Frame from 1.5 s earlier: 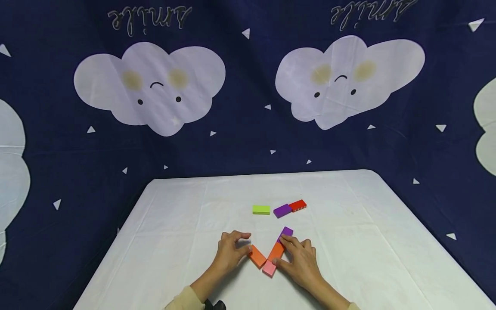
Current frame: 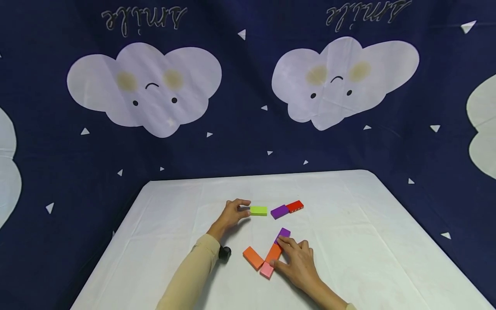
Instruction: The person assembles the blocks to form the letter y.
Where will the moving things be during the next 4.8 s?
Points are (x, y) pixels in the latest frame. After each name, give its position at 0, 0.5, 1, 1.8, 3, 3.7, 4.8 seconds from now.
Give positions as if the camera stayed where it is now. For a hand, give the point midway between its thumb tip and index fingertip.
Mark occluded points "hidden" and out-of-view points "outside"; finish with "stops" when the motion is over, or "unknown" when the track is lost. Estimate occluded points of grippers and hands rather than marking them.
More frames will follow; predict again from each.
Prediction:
lime green block: (259, 211) (258, 210) (257, 211) (240, 212) (235, 237) (237, 243) (237, 243)
left hand: (250, 208) (254, 209) (254, 211) (236, 213) (231, 234) (234, 240) (234, 235)

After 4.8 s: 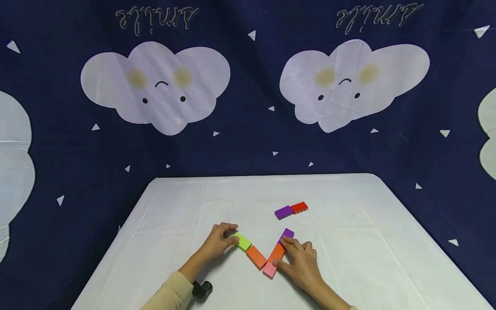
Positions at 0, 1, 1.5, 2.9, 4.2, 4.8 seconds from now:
left hand: (239, 234) (240, 238) (241, 237) (244, 235) (247, 224) (266, 212)

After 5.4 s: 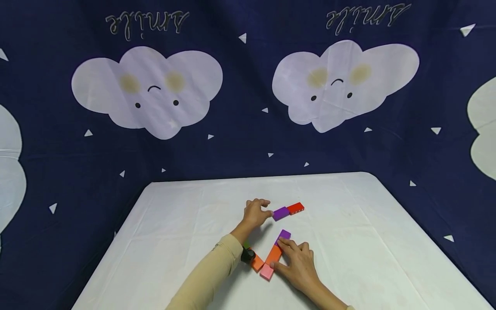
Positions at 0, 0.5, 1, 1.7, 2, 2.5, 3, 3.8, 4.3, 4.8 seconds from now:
purple block: (281, 213) (281, 213) (281, 213) (279, 212) (277, 210) (266, 207) (260, 223) (250, 263) (249, 282) (249, 288)
left hand: (272, 208) (277, 210) (278, 213) (277, 213) (274, 209) (262, 208) (255, 225) (245, 267) (245, 286) (246, 293)

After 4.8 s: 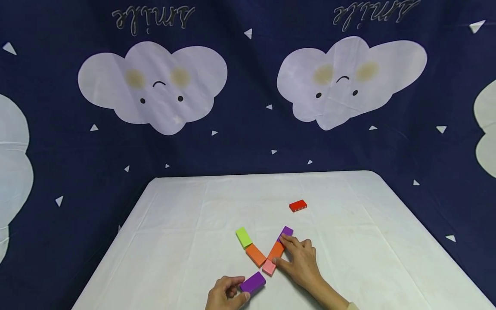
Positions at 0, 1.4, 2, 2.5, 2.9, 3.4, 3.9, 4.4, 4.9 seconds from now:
purple block: (253, 283) (256, 292) (257, 292) (258, 292) (260, 291) (262, 287) stops
left hand: (249, 288) (251, 289) (254, 292) (257, 293) (260, 293) (262, 290) stops

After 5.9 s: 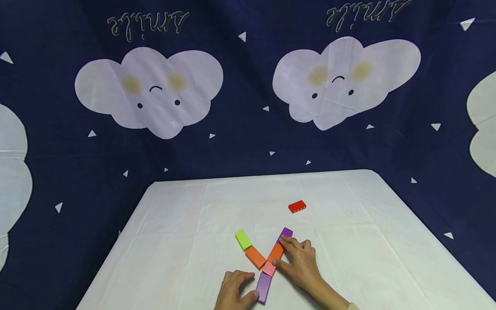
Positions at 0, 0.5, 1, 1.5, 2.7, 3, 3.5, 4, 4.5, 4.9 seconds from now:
red block: (297, 207) (297, 207) (297, 207) (297, 207) (297, 207) (297, 207) (297, 206) (297, 207) (293, 206) (285, 197)
left hand: (257, 285) (246, 261) (250, 232) (266, 216) (287, 202) (292, 206) (294, 207) (294, 209) (291, 208) (283, 199)

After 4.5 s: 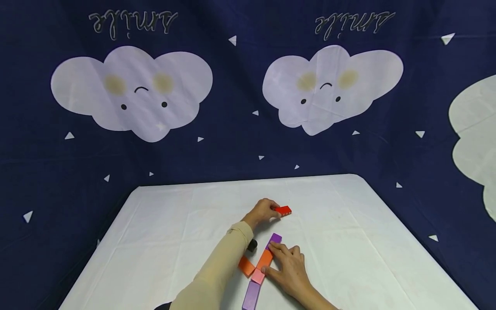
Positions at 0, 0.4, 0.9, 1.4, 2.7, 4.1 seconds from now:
red block: (283, 211) (274, 202) (263, 203) (247, 218) hidden outside
left hand: (281, 213) (272, 204) (262, 205) (245, 222) unknown

